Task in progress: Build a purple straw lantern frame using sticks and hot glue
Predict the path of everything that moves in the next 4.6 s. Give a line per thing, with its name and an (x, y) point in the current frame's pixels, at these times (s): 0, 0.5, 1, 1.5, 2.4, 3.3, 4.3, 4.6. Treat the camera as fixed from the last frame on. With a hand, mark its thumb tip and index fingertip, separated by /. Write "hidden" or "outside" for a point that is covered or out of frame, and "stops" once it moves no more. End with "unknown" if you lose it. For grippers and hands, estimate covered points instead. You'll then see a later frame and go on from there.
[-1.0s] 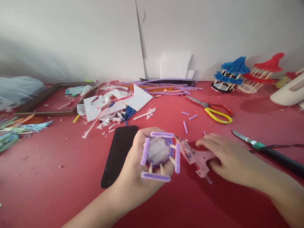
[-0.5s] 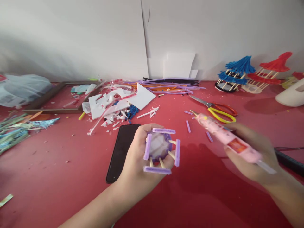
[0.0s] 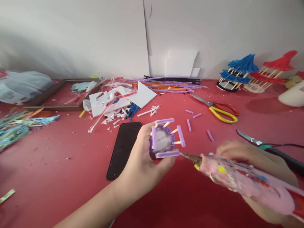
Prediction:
purple lantern frame with wooden sticks: (165, 139) (164, 139) (164, 138) (162, 136) (164, 139) (155, 132) (168, 145) (170, 152)
pink hot glue gun: (233, 152) (239, 174) (240, 174) (250, 146) (237, 142) (214, 142) (204, 166) (204, 166)
short purple straw piece: (210, 136) (210, 136) (210, 136) (210, 136) (210, 136) (210, 136) (209, 130) (220, 133)
left hand: (175, 153)/(165, 128) (178, 151)/(163, 131) (177, 151)/(162, 131) (174, 146)/(162, 131) (172, 150)/(160, 127) (168, 142)/(157, 123) (176, 149)/(165, 128) (170, 153)/(165, 133)

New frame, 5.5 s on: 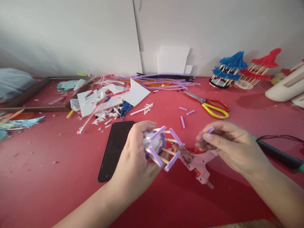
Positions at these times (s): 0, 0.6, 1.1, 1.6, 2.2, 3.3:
purple lantern frame with wooden sticks: (161, 147) (161, 147) (168, 152) (168, 154) (169, 156) (170, 156)
short purple straw piece: (208, 133) (201, 145) (189, 157) (186, 155) (188, 158) (188, 158)
left hand: (165, 150)/(154, 129) (165, 151)/(158, 129) (162, 151)/(160, 131) (160, 152)/(162, 132) (164, 155)/(166, 135) (164, 156)/(167, 136)
right hand: (204, 135)/(205, 135) (200, 145)/(200, 144) (187, 155)/(191, 167) (184, 155)/(194, 165) (203, 161)/(193, 160) (202, 160)/(189, 162)

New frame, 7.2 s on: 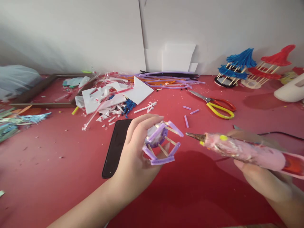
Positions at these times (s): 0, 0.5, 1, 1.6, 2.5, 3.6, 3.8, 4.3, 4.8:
purple lantern frame with wooden sticks: (161, 142) (162, 146) (162, 145) (159, 130) (167, 142) (172, 145) (170, 144) (173, 148) (174, 149)
short purple straw piece: (162, 161) (164, 164) (162, 166) (160, 143) (181, 154) (186, 158) (184, 157) (188, 164) (189, 165)
short purple straw piece: (187, 108) (187, 108) (187, 108) (187, 108) (188, 120) (187, 136) (187, 134) (192, 138) (192, 140)
left hand: (164, 144)/(164, 122) (163, 143)/(166, 123) (164, 145)/(166, 124) (169, 141)/(162, 119) (164, 147)/(164, 126) (167, 151)/(169, 128) (170, 151)/(170, 128) (173, 156)/(175, 133) (174, 157)/(176, 134)

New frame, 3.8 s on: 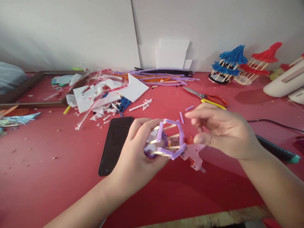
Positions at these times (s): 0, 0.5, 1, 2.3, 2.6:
purple lantern frame with wooden sticks: (165, 140) (168, 144) (168, 144) (153, 128) (140, 126)
short purple straw piece: (179, 151) (182, 158) (183, 159) hidden hidden
short purple straw piece: (181, 129) (185, 133) (185, 135) hidden hidden
left hand: (165, 147)/(165, 125) (168, 151)/(170, 129) (169, 152)/(170, 130) (163, 137)/(159, 118) (156, 133)/(154, 125)
right hand: (190, 139)/(186, 118) (187, 145)/(181, 123) (187, 143)/(181, 126) (206, 144)/(191, 130) (203, 148)/(185, 141)

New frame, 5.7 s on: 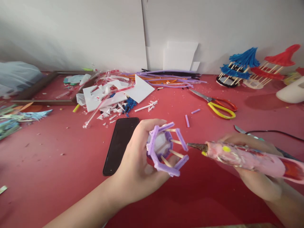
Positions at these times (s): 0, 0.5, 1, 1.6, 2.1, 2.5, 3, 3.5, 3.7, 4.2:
purple lantern frame with wooden sticks: (165, 148) (165, 149) (164, 149) (160, 140) (163, 143) (165, 145) (167, 146) (165, 145) (167, 148) (168, 151)
left hand: (174, 160)/(167, 128) (172, 154)/(167, 129) (174, 153)/(164, 127) (170, 147)/(162, 125) (170, 146)/(163, 125) (166, 144)/(165, 125) (169, 147)/(167, 126) (169, 150)/(166, 125) (171, 151)/(167, 127) (174, 152)/(170, 129)

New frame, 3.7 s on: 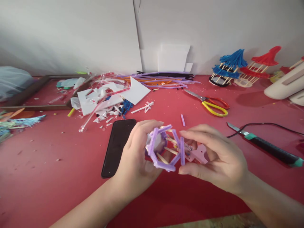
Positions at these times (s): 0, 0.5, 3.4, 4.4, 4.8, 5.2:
purple lantern frame with wooden sticks: (163, 148) (165, 150) (165, 148) (167, 151) (164, 147) (170, 150)
left hand: (167, 150)/(163, 127) (170, 151)/(165, 129) (169, 151)/(167, 130) (168, 151)/(169, 131) (168, 149)/(165, 127) (165, 151)/(169, 130)

